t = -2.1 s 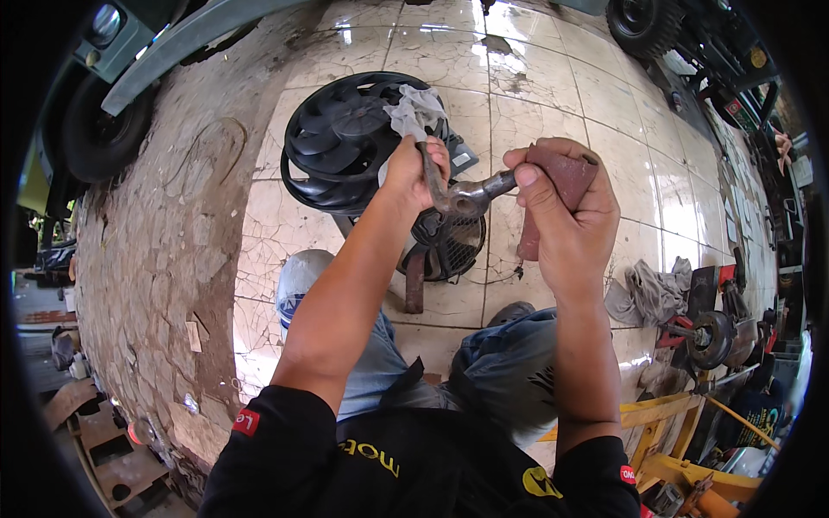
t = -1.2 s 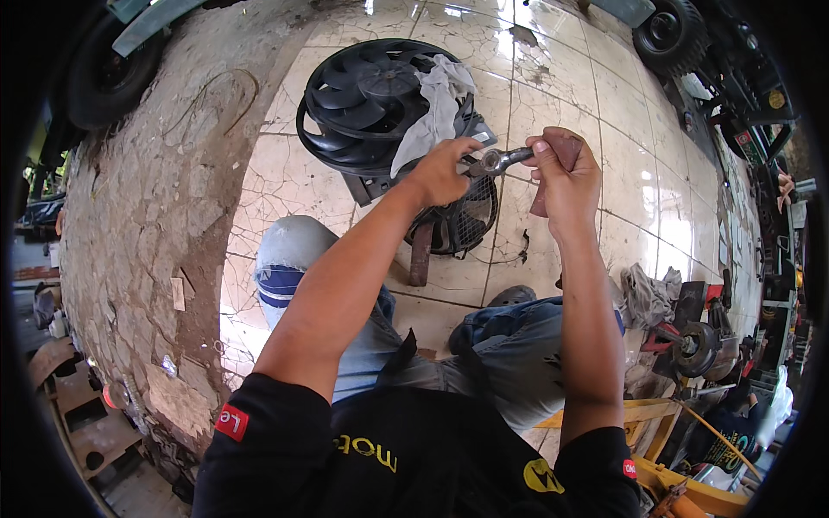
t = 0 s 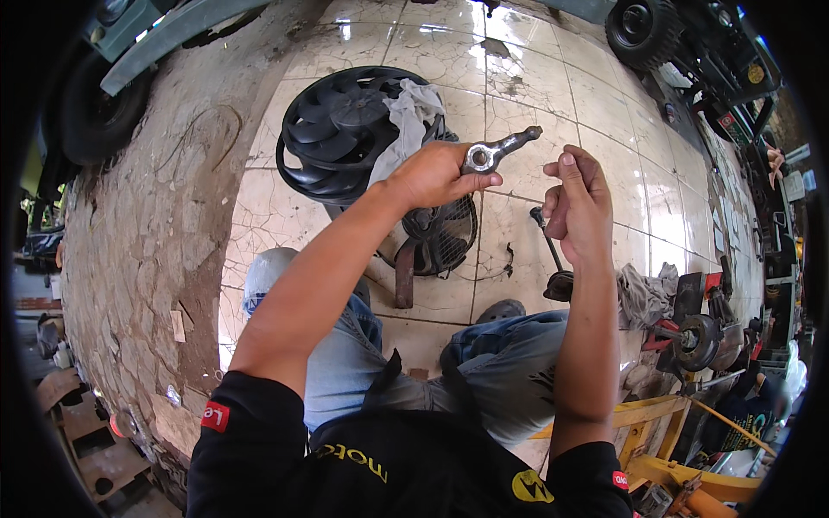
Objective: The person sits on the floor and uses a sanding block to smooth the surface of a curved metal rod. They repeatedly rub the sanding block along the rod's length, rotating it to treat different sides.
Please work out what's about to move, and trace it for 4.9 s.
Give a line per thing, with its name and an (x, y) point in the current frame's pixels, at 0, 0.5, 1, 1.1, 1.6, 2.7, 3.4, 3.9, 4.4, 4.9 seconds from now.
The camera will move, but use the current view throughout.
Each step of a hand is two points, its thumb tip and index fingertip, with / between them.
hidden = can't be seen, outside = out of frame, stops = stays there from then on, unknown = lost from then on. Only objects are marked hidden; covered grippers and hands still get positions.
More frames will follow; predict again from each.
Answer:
curved metal rod: (477, 158) (466, 175) (497, 173) (503, 173) (512, 176) (499, 182) (485, 178) (491, 171) (455, 108) (457, 136)
reddish-brown sanding block: (560, 214) (537, 197) (547, 171) (549, 172) (550, 172) (536, 167) (515, 153) (528, 137) (598, 155) (604, 168)
left hand: (497, 189)/(474, 175) (477, 210)/(446, 185) (510, 206)/(464, 189) (515, 208)/(468, 189) (522, 209)/(470, 195) (515, 212)/(461, 200) (498, 206)/(462, 189) (504, 200)/(460, 185) (482, 131)/(445, 129) (473, 113)/(464, 119)
right hand: (566, 160)/(560, 151) (535, 184)/(543, 161) (545, 177)/(552, 171) (546, 179)/(553, 175) (545, 174)/(552, 174) (539, 182)/(545, 170) (519, 178)/(529, 162) (540, 158)/(545, 144) (598, 171)/(602, 161) (608, 179)/(611, 169)

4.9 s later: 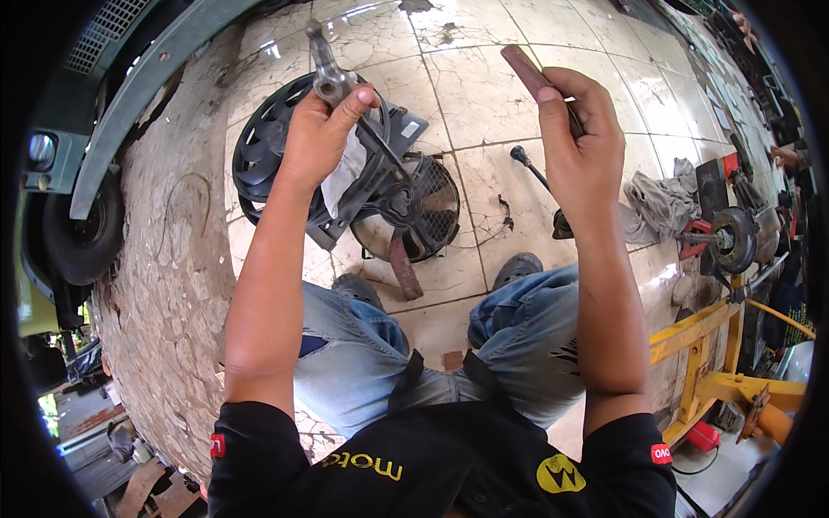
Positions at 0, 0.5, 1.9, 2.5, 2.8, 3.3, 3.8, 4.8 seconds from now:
curved metal rod: (363, 122) (344, 109) (322, 151) (306, 148) (284, 158) (304, 169) (296, 169) (294, 180)
reddish-brown sanding block: (535, 82) (507, 91) (422, 149) (337, 133) (319, 147) (356, 140) (324, 164) (322, 156)
left hand: (364, 91)/(365, 100) (335, 114)/(325, 94) (272, 117)/(279, 124) (275, 114)/(283, 114) (263, 142)/(271, 131) (278, 152)/(289, 134) (282, 146)/(294, 122) (211, 127)/(234, 109)
right hand: (545, 94)/(546, 79) (518, 99)/(515, 82) (432, 163)/(433, 154) (346, 151)/(349, 130) (330, 162)/(325, 149) (369, 157)/(350, 137) (357, 173)/(338, 143) (334, 174)/(319, 143)

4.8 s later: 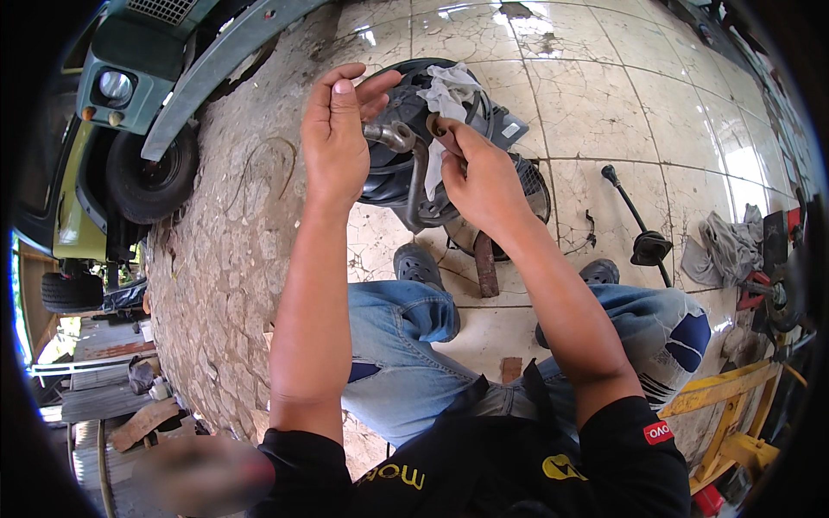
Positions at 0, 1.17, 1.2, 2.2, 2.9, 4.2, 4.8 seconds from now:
curved metal rod: (417, 150) (387, 179) (389, 178) (393, 153) (441, 146) (404, 162) (400, 162)
reddish-brown sanding block: (444, 135) (447, 174) (447, 177) (404, 205) (499, 159) (439, 192) (424, 198)
left hand: (340, 79)/(364, 69) (305, 87)/(349, 127) (304, 87)/(345, 129) (302, 90)/(326, 107) (410, 44)/(434, 89) (333, 86)/(359, 114) (325, 90)/(353, 116)
right hand: (454, 154)/(443, 121) (440, 172)/(441, 160) (437, 173)/(439, 161) (416, 214)/(408, 192) (497, 167)/(492, 150) (440, 203)/(446, 184) (420, 220)/(435, 191)

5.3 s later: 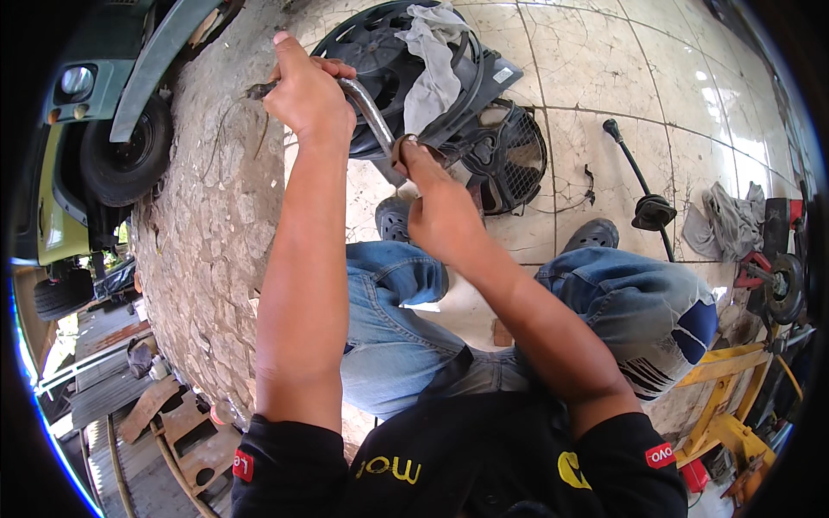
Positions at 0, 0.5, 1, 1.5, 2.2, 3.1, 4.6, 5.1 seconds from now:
reddish-brown sanding block: (404, 152) (421, 154) (404, 153) (383, 153) (418, 149) (388, 164) (412, 160) (421, 159)
right hand: (422, 200)/(414, 146) (437, 197)/(425, 146) (434, 193)/(420, 139) (426, 192)/(411, 139) (433, 186)/(416, 137) (423, 194)/(390, 149) (416, 206)/(410, 142) (418, 209)/(421, 141)

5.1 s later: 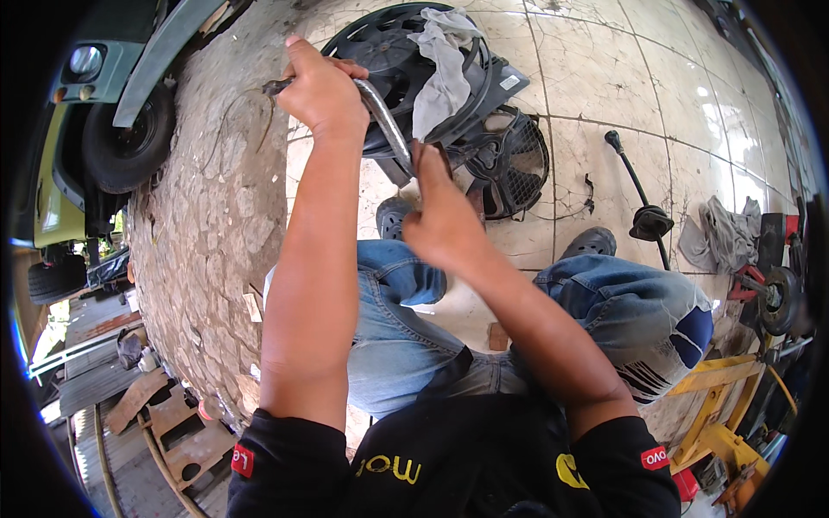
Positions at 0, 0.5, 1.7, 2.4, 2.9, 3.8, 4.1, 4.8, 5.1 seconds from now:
reddish-brown sanding block: (430, 158) (433, 154) (426, 144) (442, 157) (445, 161) (437, 172) (443, 167) (443, 172) (439, 174)
right hand: (425, 207)/(432, 141) (416, 205)/(432, 138) (416, 192)/(429, 128) (420, 204)/(432, 144) (427, 209)/(439, 150) (418, 218)/(431, 153) (419, 213)/(432, 150) (418, 217)/(431, 153) (417, 221)/(428, 156)

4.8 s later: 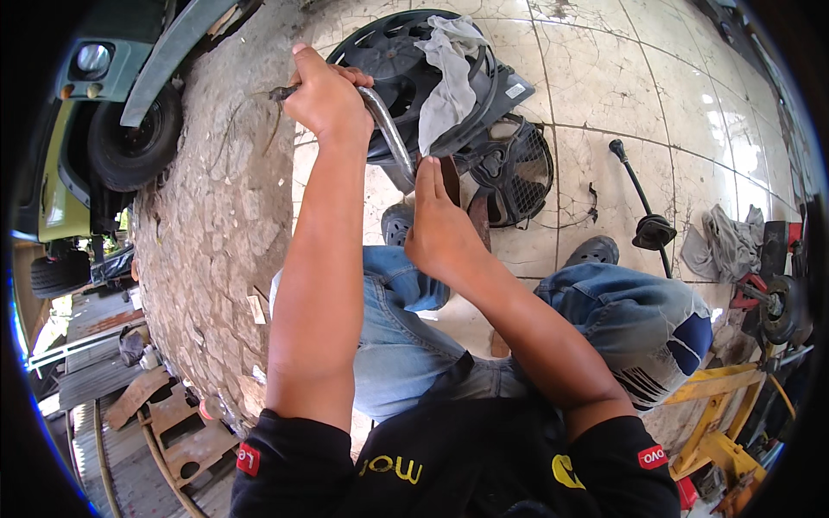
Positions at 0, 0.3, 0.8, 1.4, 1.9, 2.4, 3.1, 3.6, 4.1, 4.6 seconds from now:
curved metal rod: (386, 123) (385, 121) (387, 121) (388, 124) (384, 122) (452, 108) (435, 109) (421, 112) (417, 112) (428, 115)
reddish-brown sanding block: (447, 179) (444, 181) (440, 175) (440, 172) (434, 172) (504, 146) (477, 160) (463, 144) (464, 148) (469, 150)
left hand: (296, 46)/(327, 68) (296, 45)/(331, 67) (297, 45)/(330, 65) (298, 43)/(333, 66) (288, 49)/(320, 64) (434, 3)/(436, 36) (367, 13)/(378, 38) (355, 25)/(364, 46) (344, 31)/(353, 49) (355, 26)/(365, 44)
right hand: (423, 223)/(435, 160) (422, 227)/(433, 163) (426, 225)/(431, 160) (427, 222)/(431, 154) (440, 207)/(441, 153) (495, 173)/(499, 149) (471, 199)/(485, 139) (452, 158)/(454, 133) (474, 167)/(472, 141) (461, 198)/(469, 132)

